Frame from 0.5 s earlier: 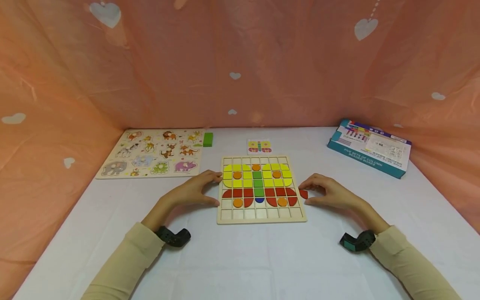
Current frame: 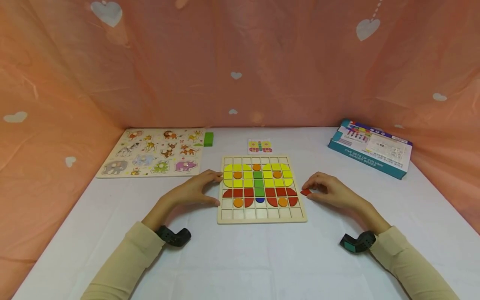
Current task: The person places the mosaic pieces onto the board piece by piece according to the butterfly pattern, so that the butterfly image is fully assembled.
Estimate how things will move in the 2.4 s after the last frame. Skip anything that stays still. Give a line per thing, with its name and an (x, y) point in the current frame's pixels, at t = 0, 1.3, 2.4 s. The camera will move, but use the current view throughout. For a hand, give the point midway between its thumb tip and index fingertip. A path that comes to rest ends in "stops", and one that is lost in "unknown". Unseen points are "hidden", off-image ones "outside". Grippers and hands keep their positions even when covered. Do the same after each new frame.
red quarter-circle mosaic piece: (306, 192) (228, 202) (227, 202)
right hand: (303, 193) (223, 204) unknown

